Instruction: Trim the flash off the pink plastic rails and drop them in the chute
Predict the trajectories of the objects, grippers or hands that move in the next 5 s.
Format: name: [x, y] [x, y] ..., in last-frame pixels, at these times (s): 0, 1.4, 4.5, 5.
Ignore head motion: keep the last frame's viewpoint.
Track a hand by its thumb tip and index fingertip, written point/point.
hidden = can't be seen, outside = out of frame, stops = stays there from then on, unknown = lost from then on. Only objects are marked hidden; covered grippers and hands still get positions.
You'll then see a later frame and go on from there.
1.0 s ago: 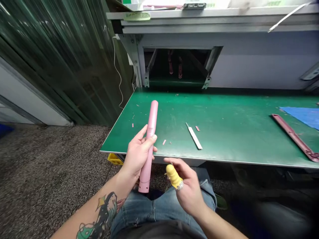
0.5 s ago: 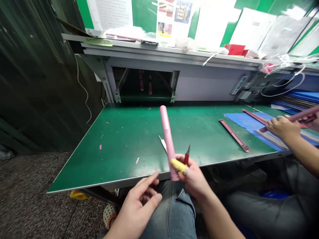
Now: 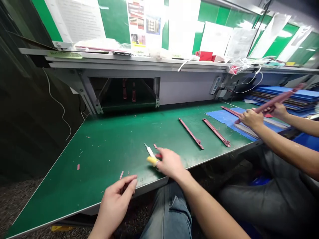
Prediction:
red-handled trimming knife: hidden [184, 180] [139, 178] [142, 170]
white-handled scalpel: [151, 152] [158, 176] [156, 153] [156, 153]
left hand: [137, 182]/[136, 178] [151, 162]/[152, 166] unknown
right hand: [157, 158]/[158, 152] [165, 187]/[160, 181] [128, 195]/[126, 185] unknown

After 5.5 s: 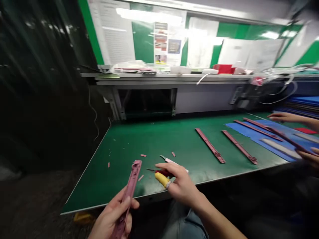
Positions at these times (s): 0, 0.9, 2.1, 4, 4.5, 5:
pink plastic rail: hidden [131, 212] [88, 201] [107, 221] [126, 224] [119, 223]
red-handled trimming knife: [160, 171] [159, 178] [153, 189] [148, 191] [148, 172] [141, 191]
right hand: [159, 176]/[153, 169] [155, 186]/[153, 179] [143, 198]/[147, 184] [144, 189]/[147, 191] [141, 180]/[141, 172] [143, 192]/[146, 194]

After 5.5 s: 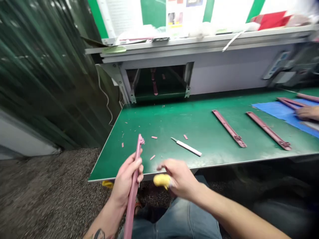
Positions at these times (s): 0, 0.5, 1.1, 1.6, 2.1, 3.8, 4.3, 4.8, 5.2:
pink plastic rail: [133, 189] [145, 198] [130, 178] [133, 193] [146, 198] [75, 194] [66, 190] [120, 170] [119, 172]
red-handled trimming knife: [158, 159] [159, 152] [166, 185] [174, 218] [157, 155] [149, 200] [164, 179] [171, 186] [167, 188]
left hand: [142, 157]/[141, 149] [149, 174]/[148, 163] [130, 146]/[129, 140] [135, 161]/[135, 150] [148, 180]/[149, 164] [92, 224]/[92, 170] [48, 202]/[78, 162] [144, 194]/[150, 173] [135, 186]/[151, 178]
right hand: [151, 187]/[155, 178] [156, 159]/[163, 158] [153, 230]/[159, 224] [165, 197]/[164, 210] [150, 173]/[156, 158] [155, 202]/[150, 202] [162, 185]/[157, 186] [154, 197]/[155, 196] [165, 192]/[163, 188]

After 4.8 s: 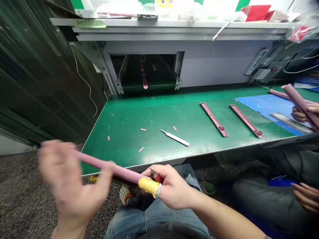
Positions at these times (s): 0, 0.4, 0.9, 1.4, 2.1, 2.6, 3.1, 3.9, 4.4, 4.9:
pink plastic rail: [102, 165] [103, 166] [85, 162] [84, 210] [113, 195] [92, 146] [120, 169] [212, 123] stops
pink plastic rail: [144, 78] [144, 78] [144, 78] [144, 78] [144, 78] [144, 78] [144, 78] [136, 73] [116, 132] [121, 166]
red-handled trimming knife: [158, 177] [153, 179] [146, 182] [147, 171] [145, 167] [142, 180] [147, 181] [148, 94] [154, 155] [154, 152]
left hand: [127, 188]/[135, 165] [118, 180]/[136, 170] [111, 187]/[132, 174] [120, 199]/[129, 173] [129, 187]/[131, 162] [105, 177]/[129, 172] [124, 158]/[121, 138] [123, 151]/[125, 148] [122, 130]/[125, 128] [142, 164]/[145, 169]
right hand: [139, 189]/[141, 188] [151, 184]/[149, 179] [149, 174]/[155, 182] [147, 170]/[149, 172] [142, 164]/[149, 168] [139, 177]/[147, 174] [129, 212]/[130, 163] [142, 88]/[142, 91] [138, 158]/[139, 159] [133, 155]/[132, 156]

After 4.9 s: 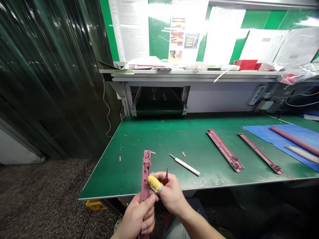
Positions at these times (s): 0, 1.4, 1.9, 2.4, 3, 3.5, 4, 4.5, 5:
pink plastic rail: [145, 193] [108, 200] [117, 207] [146, 212] [126, 195] [139, 207] [154, 208] [143, 205] [146, 218]
red-handled trimming knife: [166, 179] [157, 189] [166, 177] [157, 170] [155, 182] [153, 194] [172, 156] [156, 170] [152, 175]
left hand: [154, 191]/[156, 198] [109, 204]/[115, 194] [119, 204]/[117, 182] [144, 191]/[149, 192] [123, 161]/[128, 154] [138, 169]/[140, 161] [151, 182]/[151, 172] [146, 185]/[144, 176] [147, 182]/[147, 173]
right hand: [147, 181]/[145, 182] [156, 193]/[146, 180] [162, 182]/[153, 170] [152, 178]/[158, 176] outside [150, 200]/[146, 193] [168, 157]/[164, 151] [153, 177]/[153, 173] [149, 179]/[155, 180]

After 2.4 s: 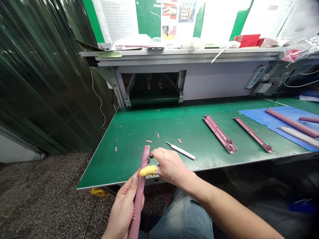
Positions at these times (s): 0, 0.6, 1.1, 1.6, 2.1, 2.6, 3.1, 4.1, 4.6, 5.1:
pink plastic rail: [139, 196] [121, 181] [132, 190] [145, 191] [135, 190] [135, 202] [125, 180] [138, 192] [136, 193] [126, 191]
red-handled trimming knife: [153, 157] [151, 168] [149, 178] [167, 142] [151, 157] [147, 162] [152, 187] [150, 158] [150, 161] [144, 188]
left hand: [139, 176]/[145, 177] [115, 150]/[121, 143] [131, 156]/[134, 149] [145, 168]/[146, 159] [141, 171]/[139, 163] [142, 168]/[142, 160] [126, 146]/[128, 140] [137, 179]/[142, 168] [138, 180]/[142, 170] [125, 168]/[129, 159]
right hand: [148, 165]/[154, 162] outside [146, 184]/[142, 178] [162, 143]/[158, 138] [149, 163]/[148, 160] [145, 166]/[150, 166] [148, 197]/[145, 190] [145, 164]/[144, 170] [146, 164]/[147, 165] [157, 168]/[148, 157]

